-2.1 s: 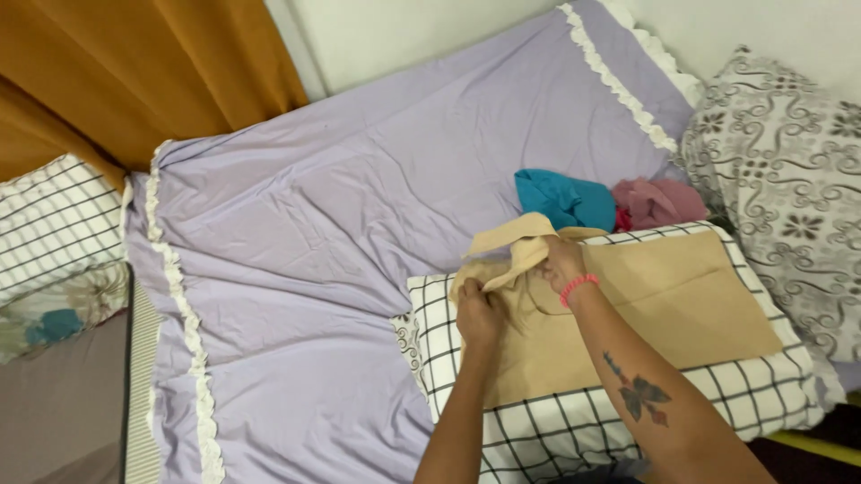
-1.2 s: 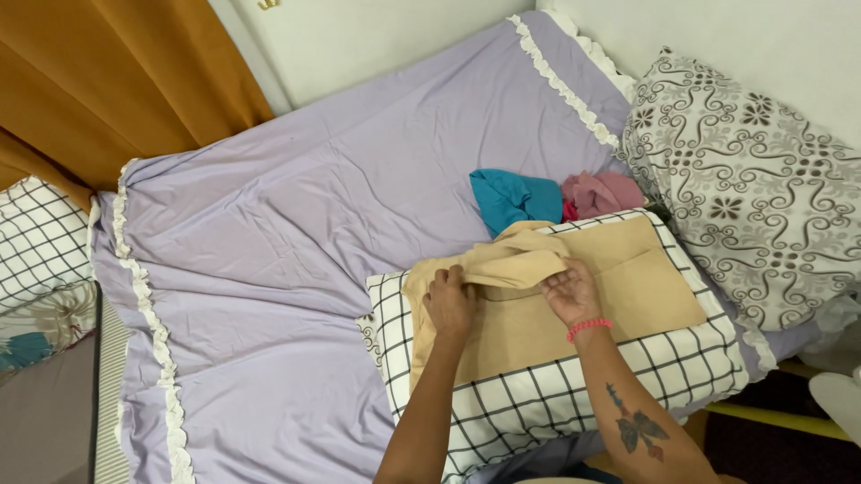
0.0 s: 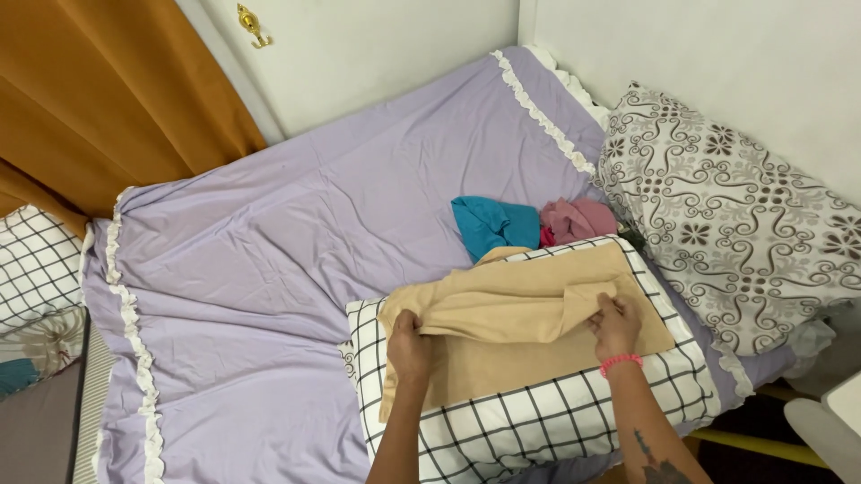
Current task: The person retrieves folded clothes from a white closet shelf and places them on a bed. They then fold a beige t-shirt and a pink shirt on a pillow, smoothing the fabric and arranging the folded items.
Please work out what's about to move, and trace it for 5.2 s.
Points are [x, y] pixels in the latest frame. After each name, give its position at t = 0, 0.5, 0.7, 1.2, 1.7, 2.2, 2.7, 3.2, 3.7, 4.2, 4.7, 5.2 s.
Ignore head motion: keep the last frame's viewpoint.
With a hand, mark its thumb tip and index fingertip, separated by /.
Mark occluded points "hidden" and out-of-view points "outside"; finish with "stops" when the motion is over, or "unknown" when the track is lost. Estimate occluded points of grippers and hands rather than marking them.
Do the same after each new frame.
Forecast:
beige long-sleeved shirt: [518, 320] [516, 318] [514, 317] [511, 323] [507, 323] [507, 324] [507, 330] [507, 331] [509, 336] [507, 331] [506, 321] [500, 333]
left hand: [419, 332]/[416, 327] [426, 346]/[423, 339] [410, 346]/[410, 344] [414, 366]/[408, 357] [402, 373]/[396, 375] [412, 386]/[400, 382] [440, 359]/[420, 349] [437, 362]/[428, 363] [433, 367]/[426, 367] [438, 357]/[427, 347] [471, 342]/[451, 316] [408, 326]/[376, 317]
right hand: [595, 296]/[599, 298] [583, 311]/[600, 301] [598, 309]/[600, 303] [558, 312]/[584, 305] [630, 312]/[628, 313] [629, 320]/[634, 322] [617, 313]/[622, 289] [625, 332]/[623, 314] [639, 332]/[636, 324] [608, 321]/[619, 312] [515, 344]/[521, 308] [598, 302]/[609, 283]

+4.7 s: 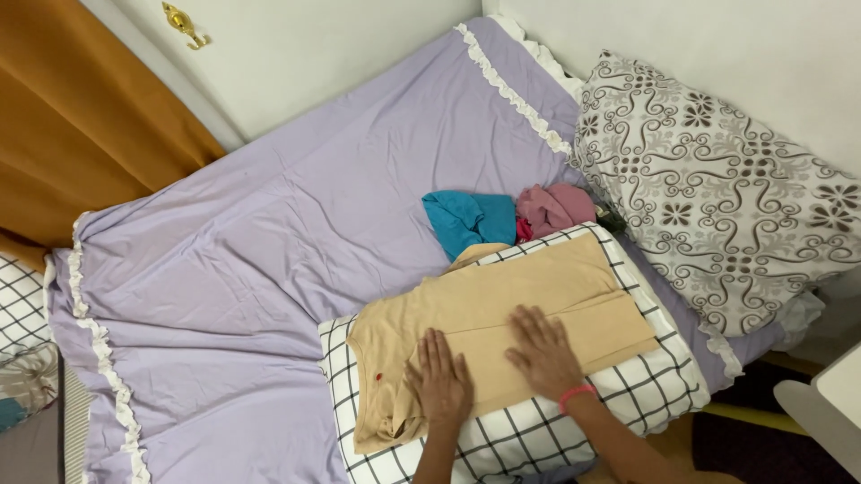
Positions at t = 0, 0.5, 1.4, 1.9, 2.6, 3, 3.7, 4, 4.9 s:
beige long-sleeved shirt: [498, 331] [493, 340] [503, 354] [506, 357] [511, 363] [505, 367] [510, 365] [513, 362] [520, 363]
left hand: [462, 356]/[439, 331] [395, 343]/[362, 335] [390, 294]/[397, 302] [392, 311]/[399, 314] [389, 366]/[396, 363] [429, 375]/[426, 365] [418, 373]/[419, 366] [418, 379]/[422, 368] [423, 359]/[426, 362]
right hand: [509, 353]/[512, 315] [594, 298]/[605, 275] [549, 290]/[538, 281] [592, 278]/[592, 273] [621, 330]/[616, 324] [488, 317]/[493, 318] [509, 257]/[510, 237] [615, 264]/[617, 238] [633, 313]/[638, 291]

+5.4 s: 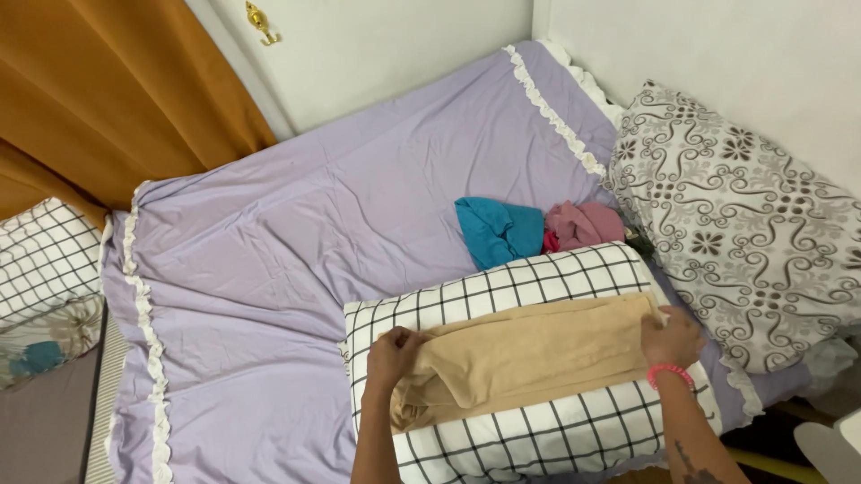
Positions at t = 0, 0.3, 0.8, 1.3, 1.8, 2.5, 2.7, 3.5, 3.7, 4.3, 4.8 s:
beige long-sleeved shirt: [527, 355] [525, 358] [518, 359] [518, 359] [513, 358] [505, 351] [507, 354] stops
left hand: [420, 336]/[416, 342] [397, 336]/[378, 341] [374, 335]/[368, 335] [439, 346]/[416, 333] [419, 341]/[406, 332] [465, 325]/[442, 305] [461, 320]/[435, 301] [505, 324]/[480, 300] [515, 336]/[492, 308] [421, 335]/[405, 315] [469, 335]/[450, 310]
right hand: [643, 317]/[652, 311] [546, 311]/[544, 298] [526, 313]/[528, 311] [487, 336]/[496, 312] [519, 342]/[533, 309] [537, 329]/[544, 297] [591, 315]/[598, 294] [613, 318]/[627, 314] [532, 329]/[544, 300] [586, 322]/[600, 297] [526, 342]/[535, 307]

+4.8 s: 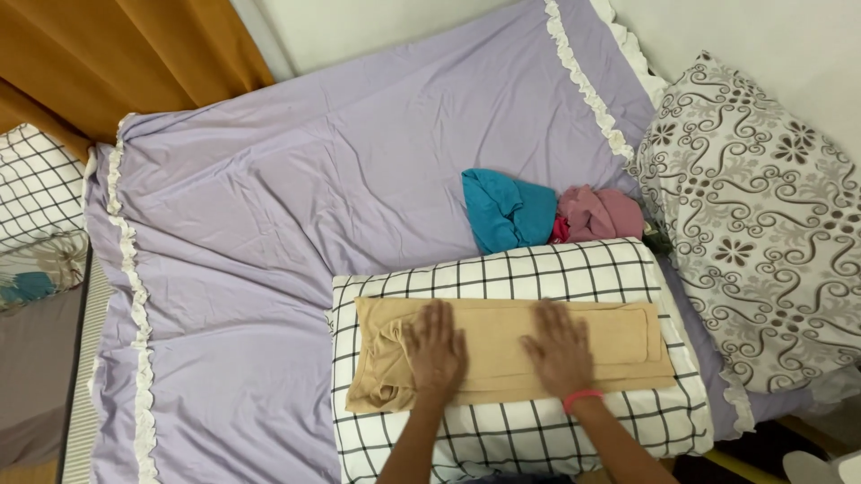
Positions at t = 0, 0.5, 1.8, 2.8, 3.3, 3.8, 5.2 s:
beige long-sleeved shirt: [509, 350] [508, 353] [451, 354] [479, 344] [473, 338] [474, 348] [549, 316]
left hand: [463, 327]/[445, 297] [508, 334]/[482, 298] [408, 341]/[373, 335] [437, 328]/[419, 305] [434, 322]/[418, 295] [458, 331]/[439, 303] [516, 317]/[537, 297]
right hand: [522, 338]/[536, 302] [625, 327]/[661, 317] [495, 316]/[524, 301] [459, 333]/[472, 296] [502, 322]/[512, 292] [472, 331]/[479, 297] [585, 309]/[577, 288]

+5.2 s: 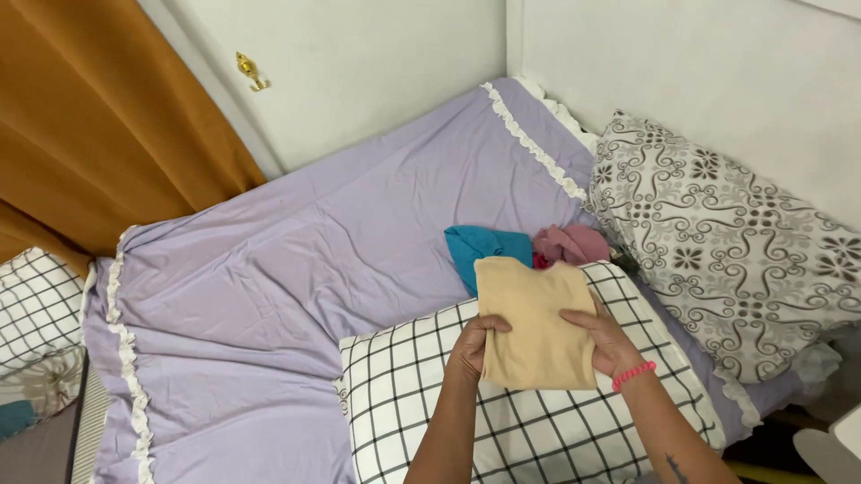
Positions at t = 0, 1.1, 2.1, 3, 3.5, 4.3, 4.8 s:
beige long-sleeved shirt: [535, 325] [545, 386] [544, 374] [545, 375] [548, 373] stops
left hand: [507, 330]/[523, 312] [597, 428]/[588, 383] [525, 368]/[505, 336] [515, 335]/[509, 311] [568, 331]/[557, 298] [517, 331]/[505, 307] [521, 340]/[513, 316]
right hand: [563, 311]/[555, 299] [581, 314]/[582, 314] [520, 354]/[519, 320] [553, 345]/[565, 319] [527, 366]/[543, 326] [566, 332]/[576, 305] [570, 343]/[580, 317]

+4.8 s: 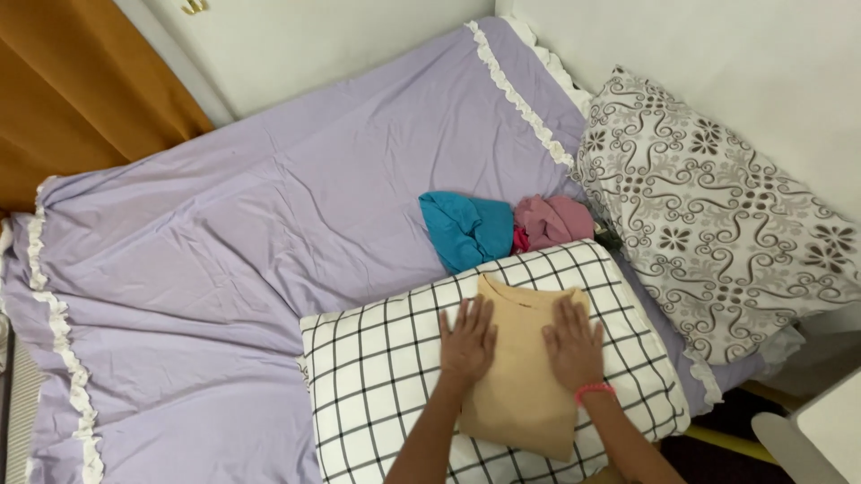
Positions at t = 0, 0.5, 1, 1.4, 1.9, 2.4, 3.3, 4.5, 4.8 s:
beige long-sleeved shirt: [525, 368] [529, 372] [529, 368] [546, 377] [755, 428] outside outside outside hidden
left hand: [497, 329]/[489, 302] [528, 338]/[522, 305] [486, 336]/[467, 315] [527, 346]/[522, 328] [746, 386]/[732, 351] outside outside [599, 338]/[594, 304] [521, 323]/[508, 290]
right hand: [547, 332]/[559, 303] [523, 351]/[536, 316] [562, 349]/[587, 339] [584, 368]/[590, 363] [830, 454]/[835, 439] outside outside [621, 335]/[646, 306] [539, 323]/[555, 293]

